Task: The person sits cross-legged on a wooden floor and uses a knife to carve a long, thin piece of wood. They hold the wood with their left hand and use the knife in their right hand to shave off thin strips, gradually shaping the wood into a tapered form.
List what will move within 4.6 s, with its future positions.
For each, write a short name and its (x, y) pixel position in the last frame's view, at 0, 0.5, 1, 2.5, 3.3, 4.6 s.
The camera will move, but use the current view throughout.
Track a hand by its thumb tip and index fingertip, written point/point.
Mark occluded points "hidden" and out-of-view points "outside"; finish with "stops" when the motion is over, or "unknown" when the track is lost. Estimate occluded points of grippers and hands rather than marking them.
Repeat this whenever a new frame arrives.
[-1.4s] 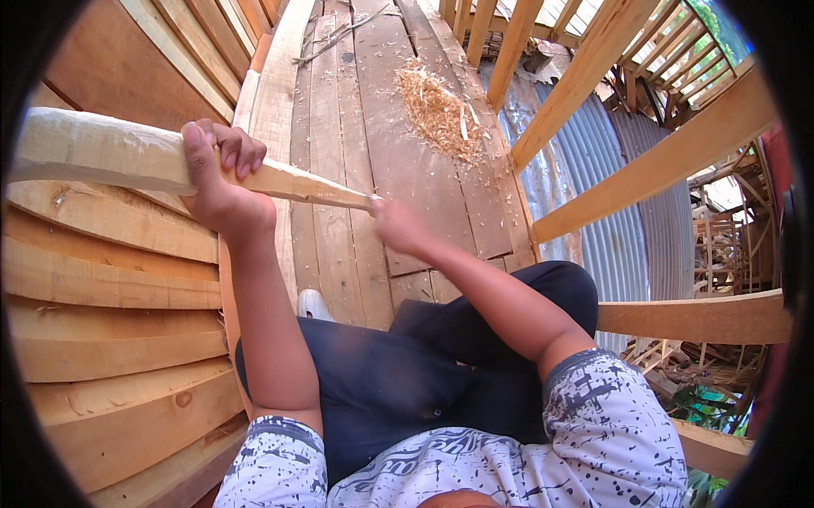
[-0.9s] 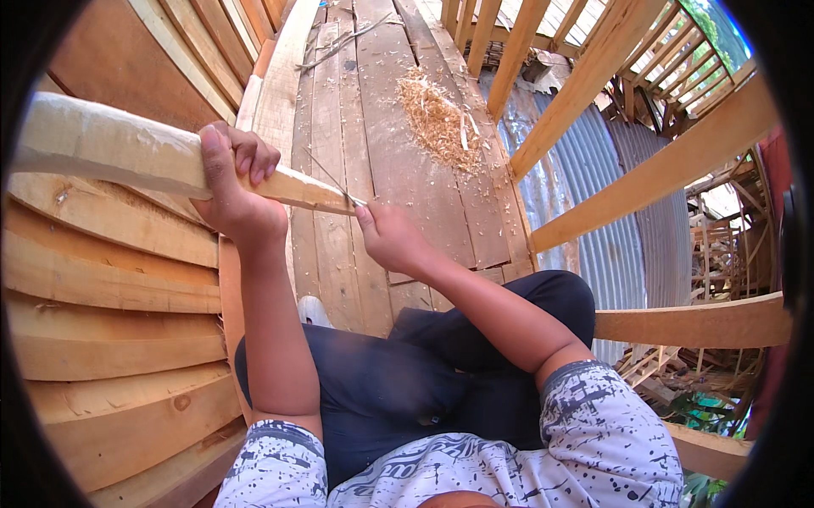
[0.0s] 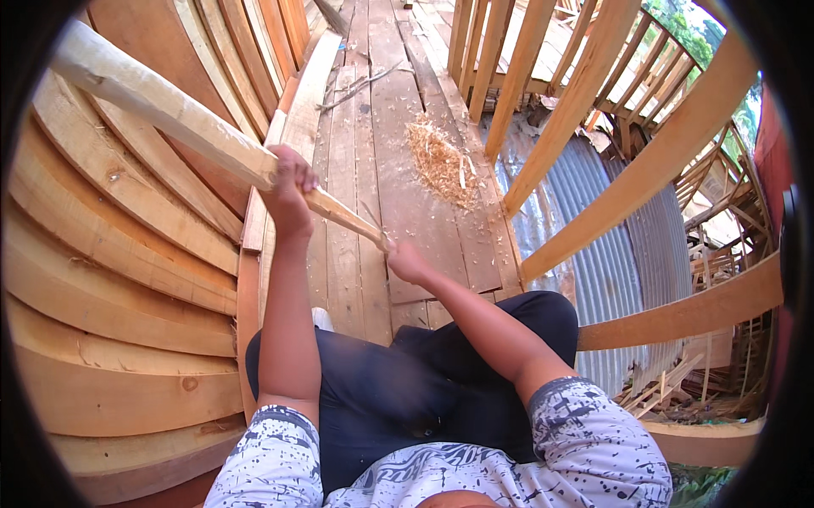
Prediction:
long tapered pale wooden stick: (239, 154) (248, 153) (251, 142) (254, 160) (263, 157) (257, 168)
thin-bladed carving knife: (378, 226) (390, 239) (373, 223) (366, 216) (383, 232) (379, 234)
left hand: (288, 148)/(293, 167) (316, 163)/(316, 181) (318, 162)/(317, 178) (297, 146)/(299, 169) (305, 140)/(306, 163) (296, 144)/(299, 173)
right hand: (389, 245)/(391, 260) (400, 248)/(401, 260) (378, 233)/(383, 253) (376, 229)/(383, 250) (393, 239)/(400, 249) (387, 239)/(396, 255)

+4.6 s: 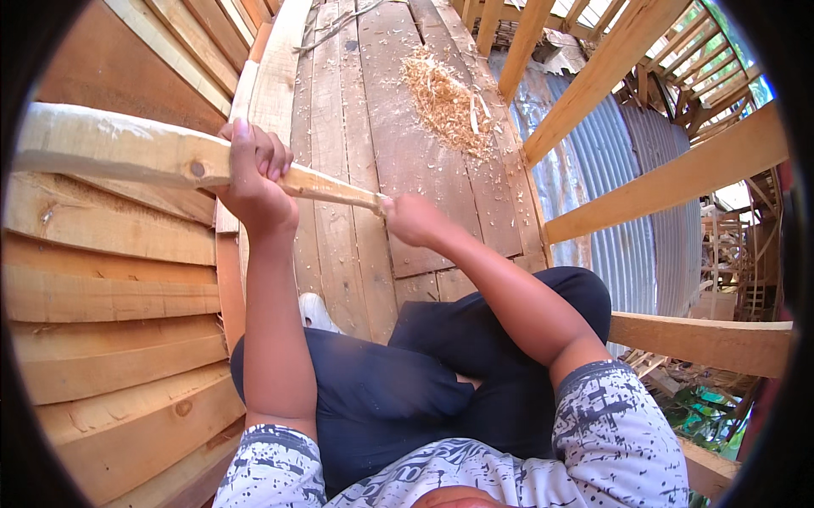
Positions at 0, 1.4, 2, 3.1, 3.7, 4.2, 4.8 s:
long tapered pale wooden stick: (195, 159) (199, 210) (157, 213) (138, 224) (207, 190) (224, 179) (232, 180)
thin-bladed carving knife: (378, 194) (380, 147) (424, 215) (406, 176) (393, 135) (362, 173) (352, 157)
left hand: (243, 112)/(253, 152) (271, 168)/(272, 188) (209, 161)/(214, 188) (181, 167)/(189, 196) (273, 153)/(272, 178) (294, 138)/(292, 164) (301, 144)/(296, 170)
right hand: (388, 201)/(399, 217) (402, 158)/(413, 181) (448, 208)/(450, 200) (438, 181)/(433, 177) (398, 160)/(407, 165) (392, 182)/(399, 200) (379, 181)/(383, 201)

